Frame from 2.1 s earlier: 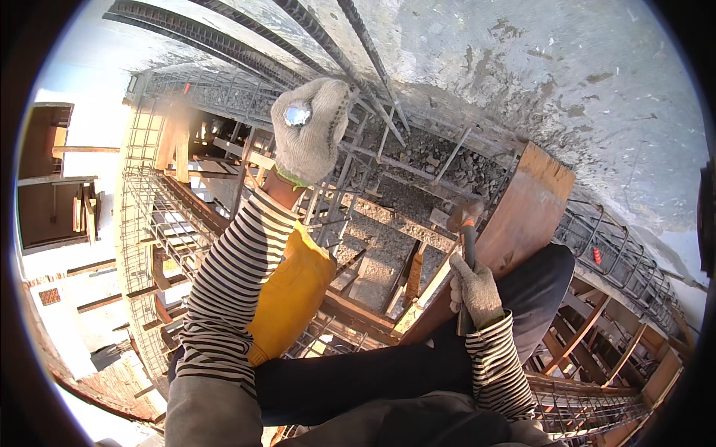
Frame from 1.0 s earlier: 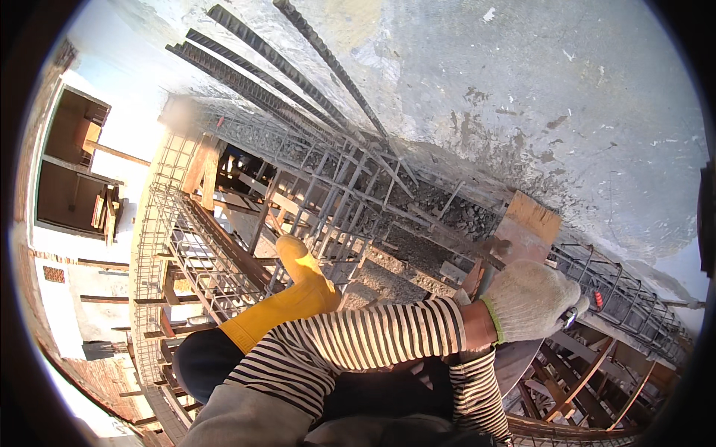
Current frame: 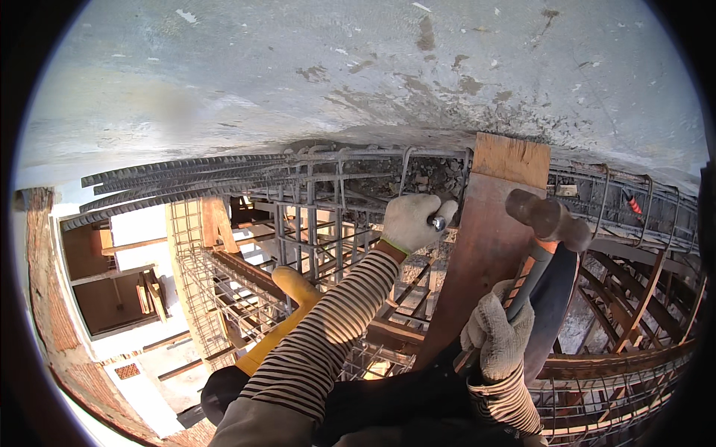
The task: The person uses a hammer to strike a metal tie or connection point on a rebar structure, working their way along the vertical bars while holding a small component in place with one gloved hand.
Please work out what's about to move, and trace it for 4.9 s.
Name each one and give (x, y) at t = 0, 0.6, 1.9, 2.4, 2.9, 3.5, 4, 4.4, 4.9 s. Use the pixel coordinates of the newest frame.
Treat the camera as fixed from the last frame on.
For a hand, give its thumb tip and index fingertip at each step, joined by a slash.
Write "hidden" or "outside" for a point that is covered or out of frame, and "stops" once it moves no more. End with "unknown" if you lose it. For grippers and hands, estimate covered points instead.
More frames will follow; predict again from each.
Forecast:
ball-peen hammer with orange and gray handle: (536, 264) (487, 263) (525, 261) hidden (464, 267) (647, 342) (503, 243) (446, 229) (458, 244)
long steel rebar chisel with shiny head: (432, 220) (416, 197) (422, 224) (420, 205) (402, 207) (414, 218) (418, 192) (407, 203) (406, 202)
left hand: (453, 206)/(430, 216) (442, 186)/(424, 200) (445, 214)/(434, 224) (436, 196)/(423, 206) (422, 194)/(408, 207) (440, 206)/(422, 220) (438, 177)/(424, 190) (432, 183)/(418, 193) (426, 186)/(415, 196)
right hand: (490, 297)/(498, 297) (467, 285)/(470, 304) (487, 273)/(489, 284) (670, 350)/(639, 367) (434, 295)/(442, 301) (602, 325)/(585, 332) (470, 273)/(474, 282) (435, 253)/(438, 264) (437, 265)/(445, 278)

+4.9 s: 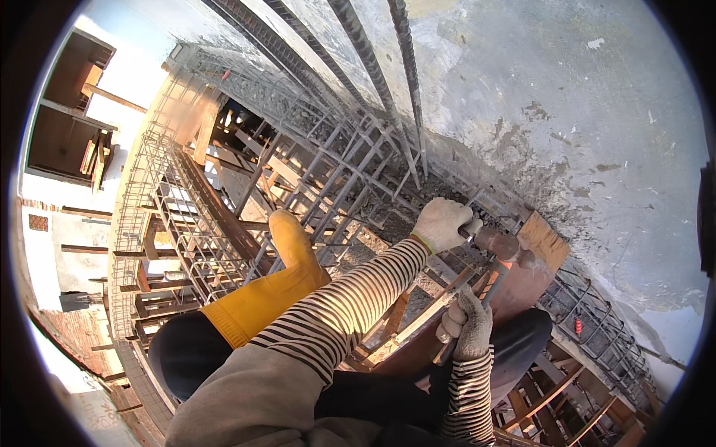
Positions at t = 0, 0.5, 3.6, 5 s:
ball-peen hammer with orange and gray handle: (492, 282) (483, 281) (477, 242) (443, 279)
long steel rebar chisel with shiny head: (450, 226) (454, 191) hidden (271, 139)
left hand: (476, 224)/(459, 225) (473, 174)/(453, 187) (252, 85)/(277, 84) (227, 88)/(245, 110)
right hand: (466, 290)/(468, 303) (466, 285)/(464, 302) (473, 254)/(473, 265) (420, 303)/(432, 302)

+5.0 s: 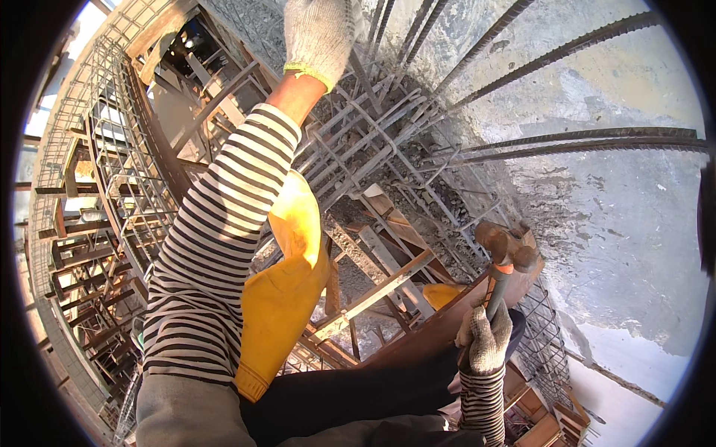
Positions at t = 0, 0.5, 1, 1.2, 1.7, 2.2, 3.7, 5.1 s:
ball-peen hammer with orange and gray handle: (497, 285) (506, 304) (552, 320) (556, 311) hidden (567, 114) hidden hidden
long steel rebar chisel with shiny head: (358, 73) (376, 57) (365, 28) (385, 35) (403, 46) (379, 46) (415, 36) (407, 31)
left hand: outside/(340, 14) (416, 24)/(408, 64) (412, 9)/(392, 50) (424, 21)/(398, 45) (449, 40)/(420, 51) (422, 38)/(401, 53) (460, 42)/(434, 41) (444, 43)/(419, 38)
right hand: (478, 306)/(475, 302) (492, 323)/(482, 319) (524, 371)/(498, 322) (528, 377)/(502, 317) unknown

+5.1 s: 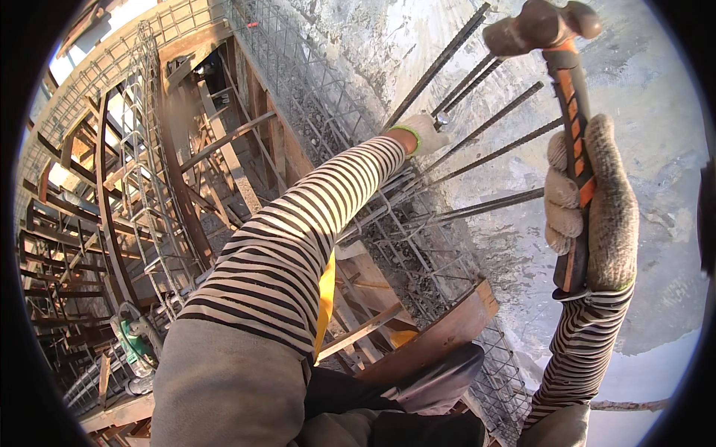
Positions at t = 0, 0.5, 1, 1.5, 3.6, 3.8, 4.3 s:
ball-peen hammer with orange and gray handle: (572, 112) (532, 148) (505, 151) (495, 143) (439, 339) stops
long steel rebar chisel with shiny head: (430, 130) (438, 134) (440, 135) (438, 133) hidden (372, 143) (343, 190)
left hand: (452, 142)/(435, 134) (456, 145)/(438, 133) (461, 145)/(441, 135) (461, 144)/(440, 137) (438, 51)/(445, 56) (377, 50)/(391, 43) (355, 162)/(359, 173)
right hand: (608, 125)/(573, 154) (549, 148)/(531, 182) (516, 150)/(509, 183) (519, 151)/(514, 178) (437, 344)/(431, 358) stops

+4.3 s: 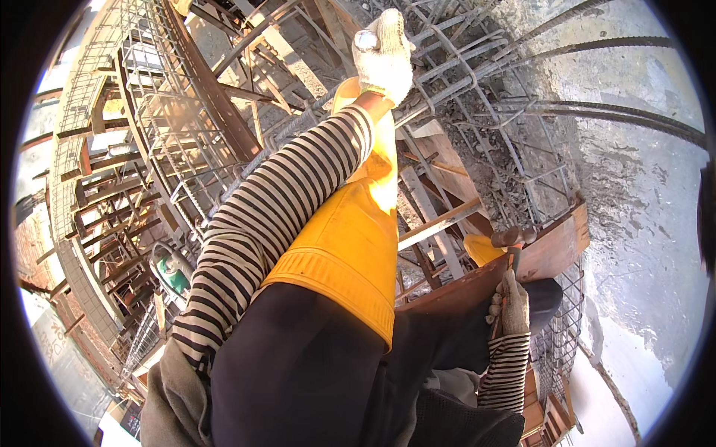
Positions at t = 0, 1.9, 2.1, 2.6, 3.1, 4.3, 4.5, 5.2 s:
ball-peen hammer with orange and gray handle: (511, 261) (507, 270) (508, 265) (513, 270) (517, 268) (621, 396) (622, 261) (611, 283)
long steel rebar chisel with shiny head: (386, 54) (494, 33) (633, 61) (585, 107) (561, 159) (589, 144) (596, 129) (567, 136)
right hand: (510, 273)/(503, 291) (496, 278)/(488, 287) (500, 276)/(491, 282) (503, 279)/(491, 292) (505, 279)/(497, 286) (617, 416)/(619, 404) (608, 284)/(594, 288) (610, 313)/(584, 304)

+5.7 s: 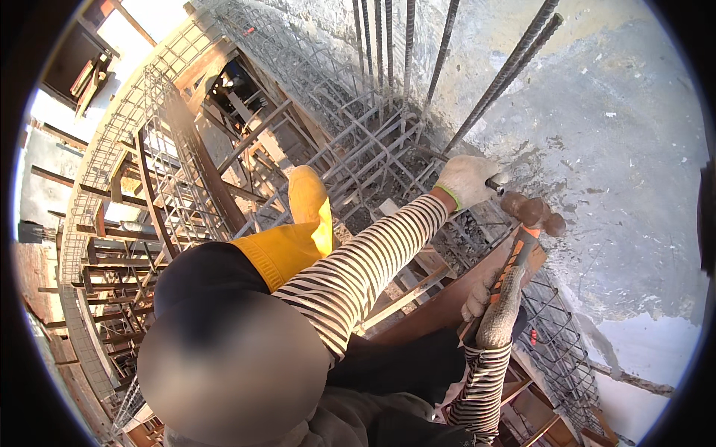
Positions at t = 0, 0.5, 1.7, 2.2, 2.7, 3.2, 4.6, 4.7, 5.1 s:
ball-peen hammer with orange and gray handle: (519, 250) (492, 278) (475, 271) (477, 272) (480, 273) (508, 285) hidden hidden (535, 275)
long steel rebar chisel with shiny head: (461, 168) (469, 180) (492, 219) (490, 207) (491, 211) (499, 218) (538, 231) (536, 220) (499, 194)
left hand: (494, 189)/(485, 183) (497, 177)/(470, 182) (513, 250)/(515, 240) (513, 234)/(514, 221) (509, 234)/(510, 222) (517, 241)/(517, 230) (581, 287)/(580, 268) (579, 281)/(578, 258) (538, 216)/(517, 207)
right hand: (515, 268)/(489, 279) (483, 284)/(466, 300) (469, 278)/(457, 294) (471, 277)/(460, 292) (469, 278)/(464, 293) (485, 285)/(483, 295) (520, 280)/(515, 283) (519, 279)/(514, 283) (514, 275)/(511, 283)

